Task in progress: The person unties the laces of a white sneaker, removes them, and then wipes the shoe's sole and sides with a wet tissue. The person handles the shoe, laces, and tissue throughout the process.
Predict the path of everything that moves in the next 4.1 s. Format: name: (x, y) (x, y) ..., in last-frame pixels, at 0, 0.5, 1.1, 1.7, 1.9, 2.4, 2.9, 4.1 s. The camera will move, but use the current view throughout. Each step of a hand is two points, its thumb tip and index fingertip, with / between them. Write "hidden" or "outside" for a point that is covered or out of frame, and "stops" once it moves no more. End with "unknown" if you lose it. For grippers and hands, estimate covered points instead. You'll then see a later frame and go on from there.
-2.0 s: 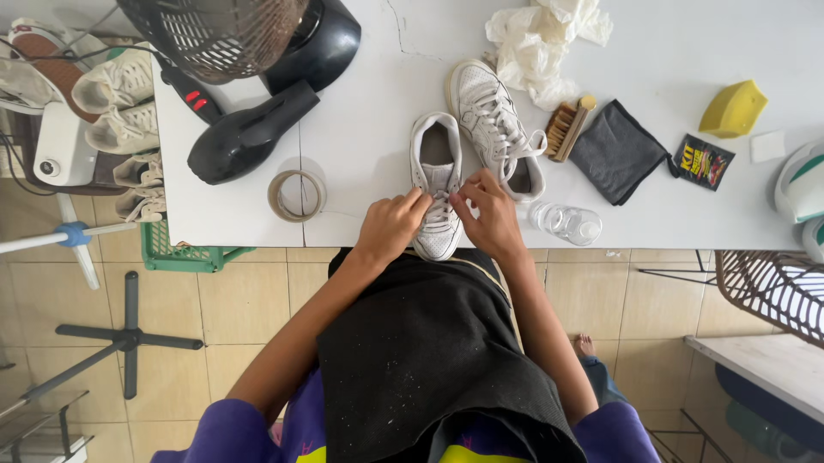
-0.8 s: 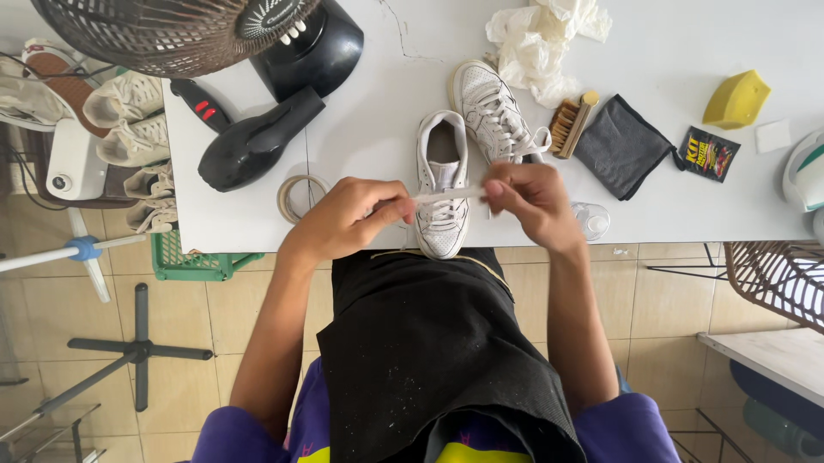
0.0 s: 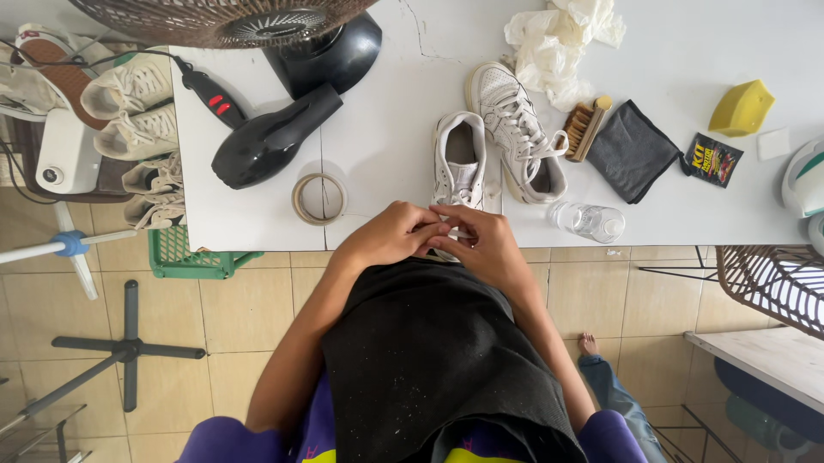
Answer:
left hand: (449, 236)/(438, 258) (455, 229)/(455, 235) (468, 228)/(466, 224) (469, 194)/(444, 180) (460, 197)/(442, 186) (446, 199)/(442, 186) (450, 200)/(443, 187) (437, 197)/(445, 220)
right hand: (433, 249)/(436, 215) (451, 237)/(451, 228) (465, 231)/(465, 224) (485, 197)/(481, 201) (474, 191)/(472, 196) (457, 188)/(455, 196) (455, 188)/(452, 189) (445, 207)/(441, 181)

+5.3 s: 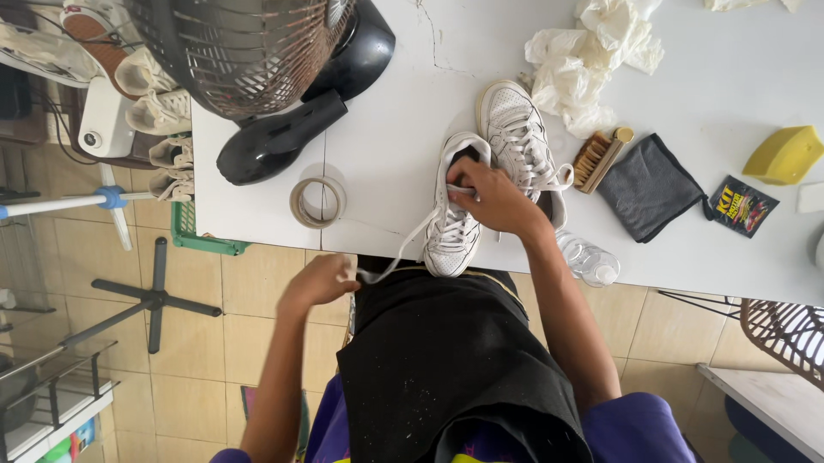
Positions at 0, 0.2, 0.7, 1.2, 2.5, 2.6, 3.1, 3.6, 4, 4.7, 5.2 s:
white sneaker: (456, 206) (453, 207) (459, 209) (453, 213) (447, 242) (447, 242) (447, 242) (447, 228) stops
white shoelace: (425, 229) (445, 227) (446, 225) (439, 226) (459, 275) (495, 287) (439, 238) (436, 229) (441, 226) (445, 227) (447, 233)
left hand: (359, 298)/(349, 279) (424, 236)/(412, 218) (421, 216)/(425, 220) (421, 227)/(430, 222) (482, 315)/(479, 288) (473, 307)/(465, 300) (393, 253)/(395, 217) (427, 226)/(431, 219) (436, 228)/(436, 224) (438, 220)/(441, 220) (448, 241)/(450, 191)
right hand: (453, 205)/(452, 191) (454, 214)/(447, 204) (451, 227)/(451, 219) (454, 213)/(456, 191) (525, 295)/(522, 303) (565, 298)/(571, 300) (465, 244)/(473, 236) (456, 206)/(469, 195) (452, 209)/(459, 205) (445, 207)/(454, 206) (457, 215)/(466, 193)

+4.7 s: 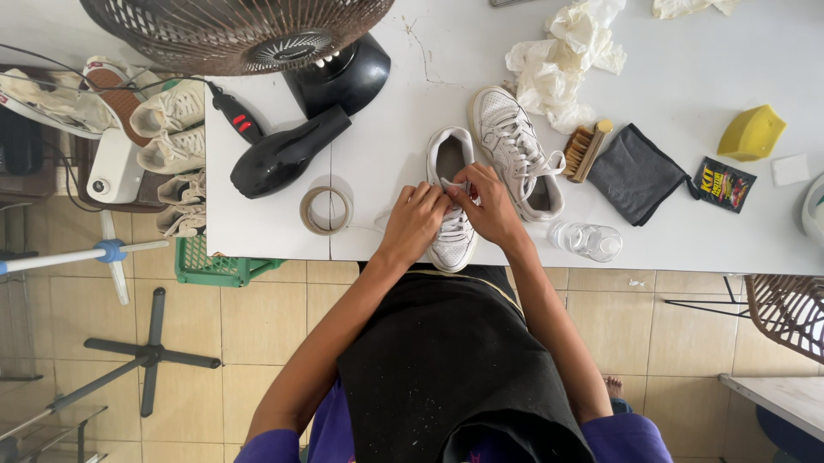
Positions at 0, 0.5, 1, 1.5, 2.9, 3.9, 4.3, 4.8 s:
white sneaker: (451, 201) (455, 202) (454, 200) (456, 196) (451, 191) (456, 185) (456, 185) (455, 195)
white shoelace: (451, 217) (453, 220) (453, 219) (473, 211) (451, 214) (467, 254) (452, 223) (457, 210)
left hand: (443, 213)/(446, 213) (455, 229)/(452, 184) (451, 218)/(453, 199) (465, 225)/(458, 180) (443, 215)/(442, 214) (483, 299)/(473, 279) (420, 247)/(422, 221) (465, 203)/(469, 204)
right hand: (449, 197)/(457, 196) (461, 203)/(468, 180) (464, 217)/(462, 217) (567, 203)/(565, 211) (466, 210)/(470, 214) (499, 284)/(512, 312) (483, 246)/(490, 272) (486, 183)/(476, 190)

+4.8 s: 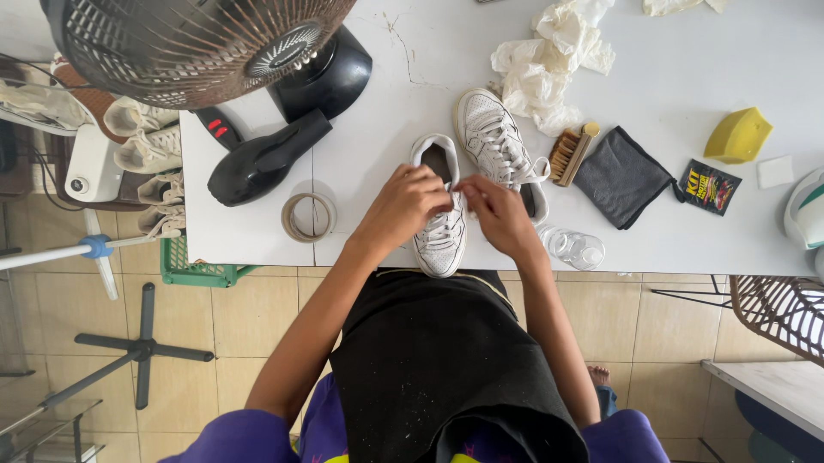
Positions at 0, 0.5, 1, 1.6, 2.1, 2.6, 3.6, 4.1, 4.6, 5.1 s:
white shoelace: (439, 221) (440, 220) (444, 219) (471, 217) (445, 222) (451, 233) (444, 227) (432, 226) (462, 261) (472, 308)
left hand: (448, 213)/(452, 214) (432, 204)/(440, 209) (437, 201)/(446, 210) (444, 227)/(434, 219) (447, 216)/(445, 209) (449, 211)/(456, 211) (437, 199)/(424, 198) (410, 219)/(410, 231) (401, 316)/(416, 362) (536, 278)/(563, 226)
right hand: (469, 194)/(459, 200) (460, 189)/(452, 198) (458, 217)/(463, 207) (643, 244)/(640, 236) (459, 215)/(468, 212) (491, 241)/(489, 249) (469, 212)/(466, 213) (452, 215)/(450, 200) (561, 305)/(521, 300) (583, 231)/(634, 209)

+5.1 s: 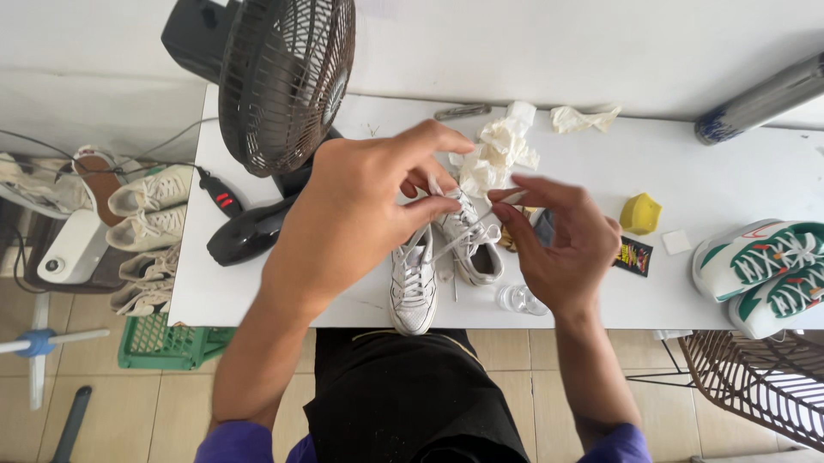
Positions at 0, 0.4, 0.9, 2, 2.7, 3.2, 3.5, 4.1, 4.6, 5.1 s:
white shoelace: (431, 253) (429, 256) (440, 262) (410, 277) (405, 280) (391, 267) (406, 272) (402, 271) (392, 273) (418, 273)
left hand: (466, 219)/(468, 163) (485, 203)/(468, 167) (501, 161)/(480, 148) (408, 285)/(397, 272) (404, 274)/(396, 262) (281, 327)/(282, 339) (385, 325)/(382, 313) (375, 259)/(376, 274) (376, 287)/(365, 286) (420, 290)/(427, 275)
right hand: (497, 210)/(520, 190) (502, 186)/(505, 180) (532, 171)/(524, 176) (423, 269)/(423, 268) (405, 273)/(408, 270) (422, 277)/(433, 280) (442, 279)/(438, 271) (407, 253)/(420, 266) (395, 273)/(400, 250) (440, 287)/(437, 286)

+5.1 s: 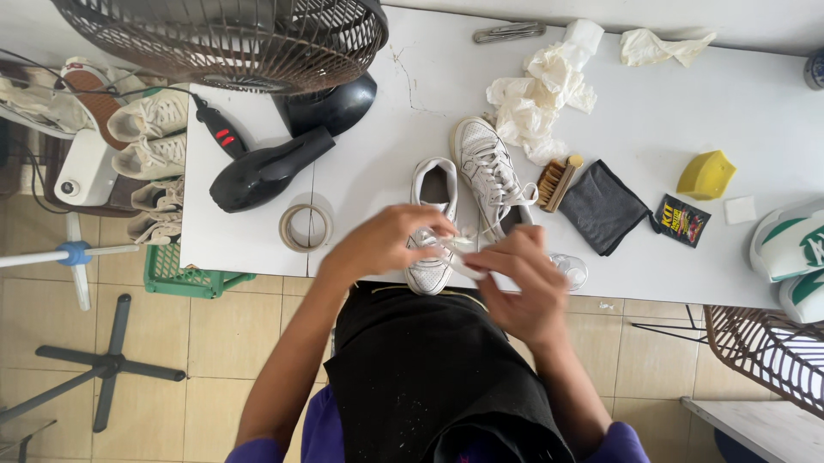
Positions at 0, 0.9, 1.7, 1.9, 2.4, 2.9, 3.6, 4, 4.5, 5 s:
white sneaker: (431, 224) (431, 224) (431, 224) (434, 228) (435, 233) (417, 290) stops
white shoelace: (444, 247) (439, 248) (434, 238) (432, 238) (434, 248) (413, 302) (415, 281) stops
left hand: (445, 262)/(453, 245) (459, 258)/(462, 242) (452, 223)/(455, 220) (451, 224)/(450, 223) (443, 234)/(437, 236) (418, 269)/(423, 284) (428, 257)/(437, 267) (430, 262)/(436, 267) (432, 264)/(435, 267) (435, 268)/(437, 255)
right hand: (470, 270)/(466, 270) (457, 251)/(455, 240) (471, 217)/(467, 224) (451, 208)/(448, 209) (461, 214)/(451, 228) (454, 268)/(443, 282) (448, 268)/(446, 250) (458, 258)/(439, 255) (457, 261)/(440, 258) (442, 271)/(448, 253)

